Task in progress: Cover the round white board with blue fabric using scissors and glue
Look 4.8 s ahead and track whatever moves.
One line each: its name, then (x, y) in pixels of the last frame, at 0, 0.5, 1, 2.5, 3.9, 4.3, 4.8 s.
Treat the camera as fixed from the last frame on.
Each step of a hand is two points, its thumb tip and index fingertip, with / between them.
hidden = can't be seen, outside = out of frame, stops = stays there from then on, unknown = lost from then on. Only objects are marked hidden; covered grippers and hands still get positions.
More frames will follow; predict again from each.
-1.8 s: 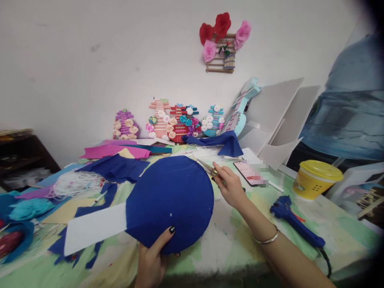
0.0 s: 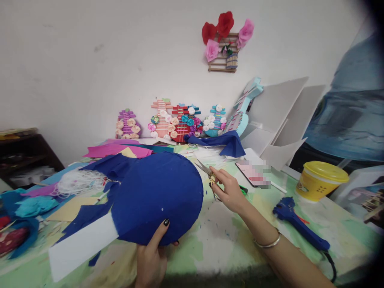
round board covered in blue fabric with white handle: (153, 202) (149, 201) (150, 201) (159, 202) (163, 203) stops
gold-handled scissors: (209, 174) (202, 179) (203, 179) (209, 173) (212, 173) stops
left hand: (171, 221)/(160, 212) (172, 217)/(158, 208) (173, 218)/(160, 208) (176, 223)/(165, 213) (176, 226)/(165, 214) stops
right hand: (213, 183)/(208, 167) (206, 186)/(202, 169) (206, 184)/(202, 171) (213, 182)/(210, 171) (217, 181)/(212, 170) stops

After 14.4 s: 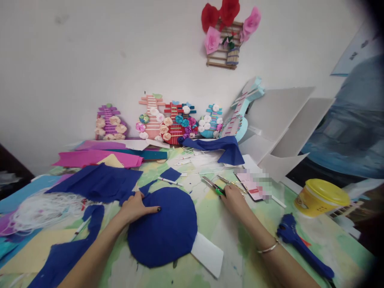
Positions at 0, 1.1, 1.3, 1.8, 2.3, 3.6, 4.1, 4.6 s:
round board covered in blue fabric with white handle: (166, 227) (193, 211) (182, 204) (177, 205) (184, 229) stops
green utility knife: (220, 193) (254, 179) (257, 182) (265, 188) (273, 194) stops
long blue fabric sheet: (220, 147) (220, 147) (220, 147) (216, 143) (222, 148) (161, 158) (173, 160) (204, 156)
left hand: (159, 205)/(146, 196) (183, 179)/(179, 181) (172, 176)/(168, 178) (171, 179)/(167, 183) (179, 164)/(177, 162) (158, 116)/(157, 122) unknown
right hand: (223, 196)/(224, 195) (254, 183)/(258, 182) (248, 173)/(251, 171) (231, 145)/(226, 143) (243, 121)/(233, 115) unknown

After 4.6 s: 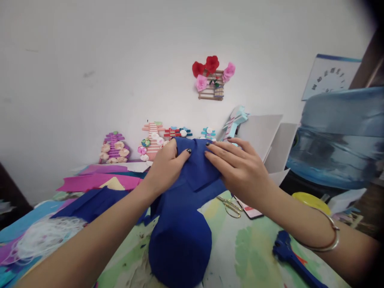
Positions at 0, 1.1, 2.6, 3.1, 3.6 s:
round board covered in blue fabric with white handle: (181, 248) (181, 248) (184, 260) (193, 252) (204, 241)
long blue fabric sheet: (192, 174) (188, 181) (177, 216) (178, 222) (162, 252)
right hand: (217, 162)/(201, 155) (241, 132)/(246, 136) outside/(189, 271) unknown

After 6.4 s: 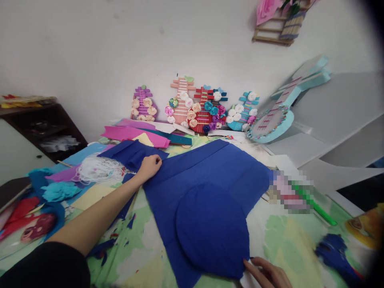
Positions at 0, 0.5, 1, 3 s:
left hand: (161, 161)/(162, 162) (166, 168)/(170, 164) (179, 200)/(172, 201) (172, 191)/(173, 196)

